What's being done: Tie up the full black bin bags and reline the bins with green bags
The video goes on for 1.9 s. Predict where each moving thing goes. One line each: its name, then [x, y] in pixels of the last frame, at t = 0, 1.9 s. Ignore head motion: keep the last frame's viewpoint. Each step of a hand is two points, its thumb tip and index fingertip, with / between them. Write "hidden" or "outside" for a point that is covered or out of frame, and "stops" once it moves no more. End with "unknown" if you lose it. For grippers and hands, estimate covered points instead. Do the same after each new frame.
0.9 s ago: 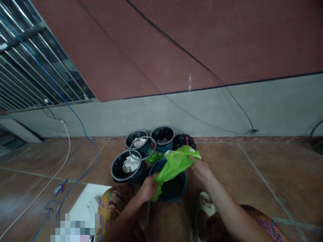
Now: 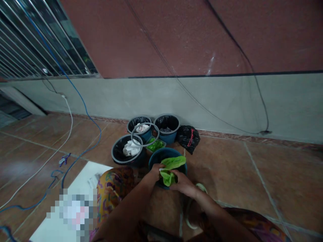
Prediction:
green plastic bag: [171, 169] [165, 173]
right hand: [170, 186]/[167, 173] [184, 164]/[183, 163]

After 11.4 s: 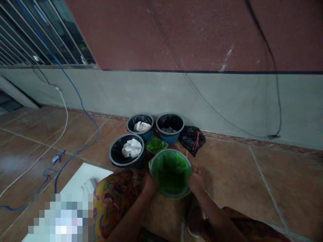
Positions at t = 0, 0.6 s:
left hand: [155, 177]/[153, 171] [158, 167]/[157, 156]
right hand: [191, 176]/[192, 170] [186, 170]/[186, 158]

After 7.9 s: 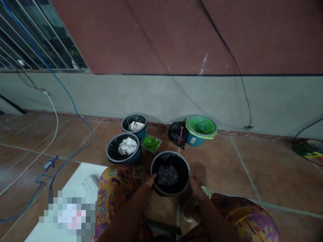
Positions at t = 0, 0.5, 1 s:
left hand: [158, 175]/[158, 174] [153, 177]/[150, 173] [152, 179]/[149, 175]

